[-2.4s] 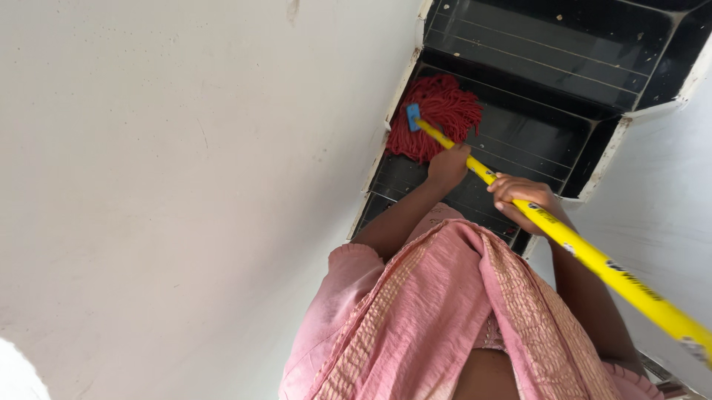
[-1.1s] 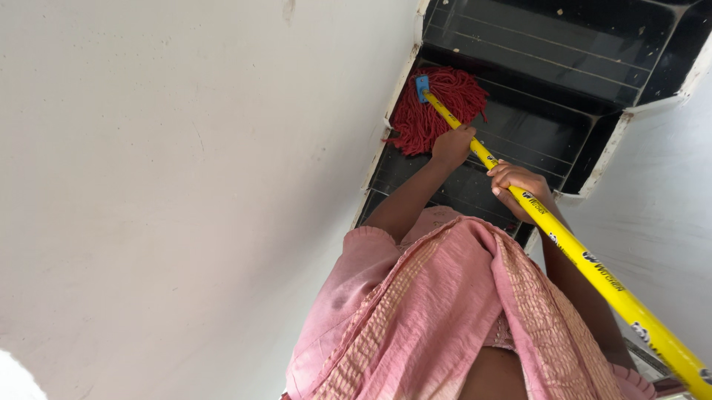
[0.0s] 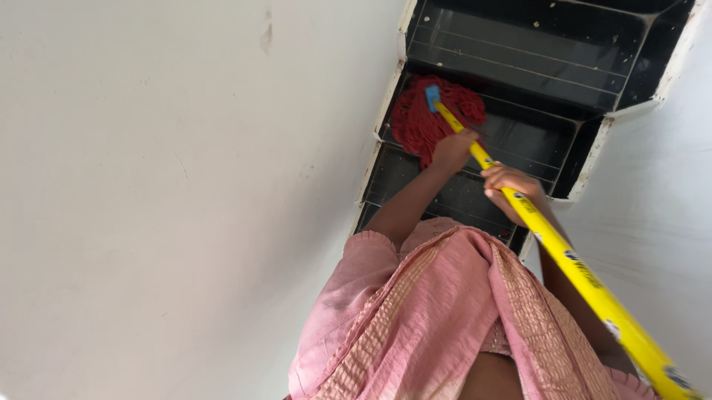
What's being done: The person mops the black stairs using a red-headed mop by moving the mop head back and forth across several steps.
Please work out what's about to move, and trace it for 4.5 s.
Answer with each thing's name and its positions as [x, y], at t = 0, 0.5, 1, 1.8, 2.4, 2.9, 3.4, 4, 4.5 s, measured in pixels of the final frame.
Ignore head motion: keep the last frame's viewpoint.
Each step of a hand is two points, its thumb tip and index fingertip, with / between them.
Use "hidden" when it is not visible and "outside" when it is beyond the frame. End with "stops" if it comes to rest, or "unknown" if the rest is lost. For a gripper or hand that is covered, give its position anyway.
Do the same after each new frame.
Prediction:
red string mop with yellow handle: [481, 154] [460, 168] [549, 216] [467, 156] [533, 203] [504, 191] [468, 177] [562, 230] [508, 187]
left hand: [470, 147]/[478, 139] [450, 157]/[451, 150] [528, 204]/[532, 200] [454, 144]/[459, 135] [511, 191]/[512, 188] [489, 178]/[494, 175] [453, 166]/[456, 157] [546, 217]/[555, 209] [494, 175]/[499, 168]
right hand: [484, 190]/[491, 193] [465, 208]/[476, 208] [568, 252]/[574, 257] [473, 192]/[480, 194] [559, 235]/[561, 242] [507, 237]/[516, 234] [478, 222]/[485, 215] [568, 267]/[573, 270] [513, 228]/[523, 228]

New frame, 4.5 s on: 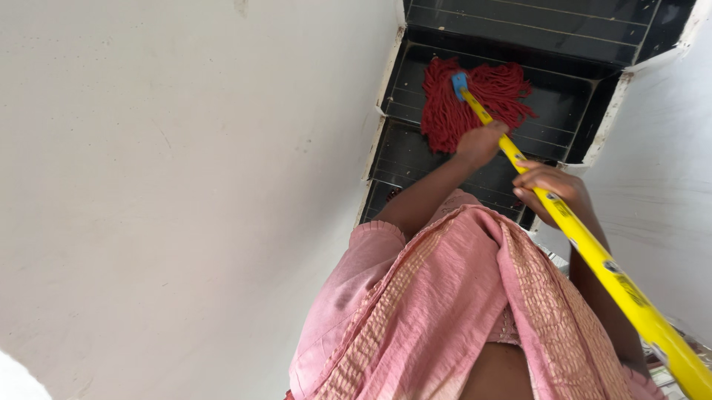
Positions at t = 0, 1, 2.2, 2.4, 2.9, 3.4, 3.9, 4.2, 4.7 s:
red string mop with yellow handle: [512, 151] [556, 196] [507, 170] [550, 186] [588, 225] [540, 189] [451, 138] [472, 158] [552, 187]
left hand: [499, 141]/[504, 133] [538, 178]/[541, 176] [489, 154]/[494, 146] [530, 168]/[535, 163] [573, 204]/[579, 203] [531, 176]/[533, 173] [448, 126]/[445, 120] [460, 149]/[460, 142] [540, 177]/[547, 172]
right hand: [515, 190]/[524, 190] [565, 231]/[569, 236] [517, 212]/[522, 207] [561, 223]/[564, 224] [591, 256]/[596, 258] [535, 226]/[545, 225] [451, 178]/[459, 174] [481, 195]/[490, 193] [553, 216]/[560, 220]

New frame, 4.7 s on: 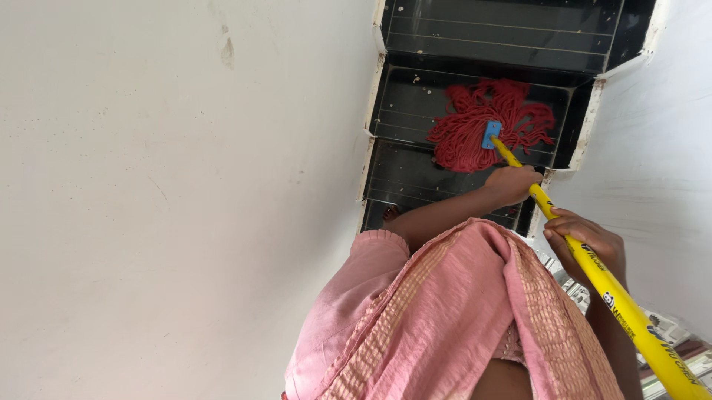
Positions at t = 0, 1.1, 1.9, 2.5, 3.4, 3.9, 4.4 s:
red string mop with yellow handle: [541, 199] [474, 178] [462, 151] [457, 174] [494, 168] [458, 157] [503, 192]
left hand: [529, 188]/[535, 184] [459, 171]/[460, 163] [454, 145]/[457, 134] [442, 165]/[444, 158] [481, 157]/[485, 152] [445, 145]/[446, 135] [480, 180]/[481, 175]
right hand: [545, 229]/[552, 232] [494, 217]/[497, 212] [459, 197]/[463, 189] [468, 219]/[469, 210] [496, 205]/[503, 201] [464, 196]/[470, 193] [521, 226]/[521, 225]

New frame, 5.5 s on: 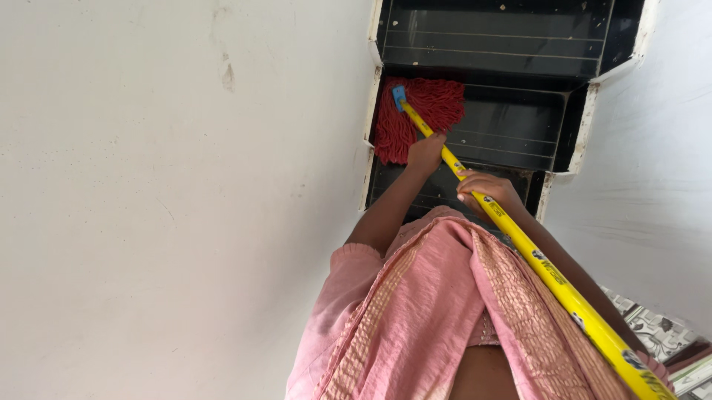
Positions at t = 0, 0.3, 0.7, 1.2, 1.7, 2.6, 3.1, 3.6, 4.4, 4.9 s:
red string mop with yellow handle: [453, 162] [463, 184] [493, 199] [579, 207] [575, 242] [453, 169] [440, 181] [500, 197] [453, 171] [475, 186]
left hand: [437, 157]/[442, 145] [445, 174]/[447, 168] [473, 187]/[474, 183] [562, 186]/[565, 185] [557, 224]/[558, 223] [451, 159]/[450, 154] [433, 169]/[430, 164] [485, 187]/[488, 181] [445, 161]/[444, 152] [478, 170]/[468, 162]
right hand: [459, 199]/[462, 195] [479, 219]/[481, 215] [511, 235]/[513, 230] [595, 234]/[595, 234] [591, 273]/[592, 272] [445, 210]/[450, 201] [452, 220]/[449, 215] [514, 233]/[512, 227] [461, 210]/[460, 206] [487, 232]/[481, 224]

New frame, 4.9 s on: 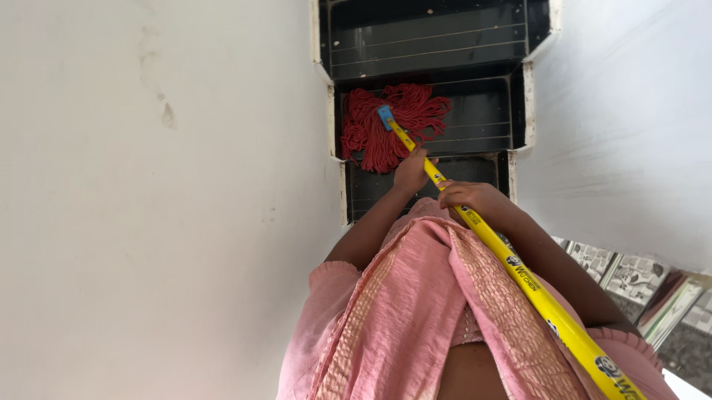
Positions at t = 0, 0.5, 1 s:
red string mop with yellow handle: [435, 174] [519, 176] [523, 209]
left hand: [437, 160]/[426, 154] [517, 167]/[517, 155] [511, 203]/[512, 192]
right hand: [452, 214]/[445, 207] [523, 213]/[520, 207] [527, 251]/[526, 241]

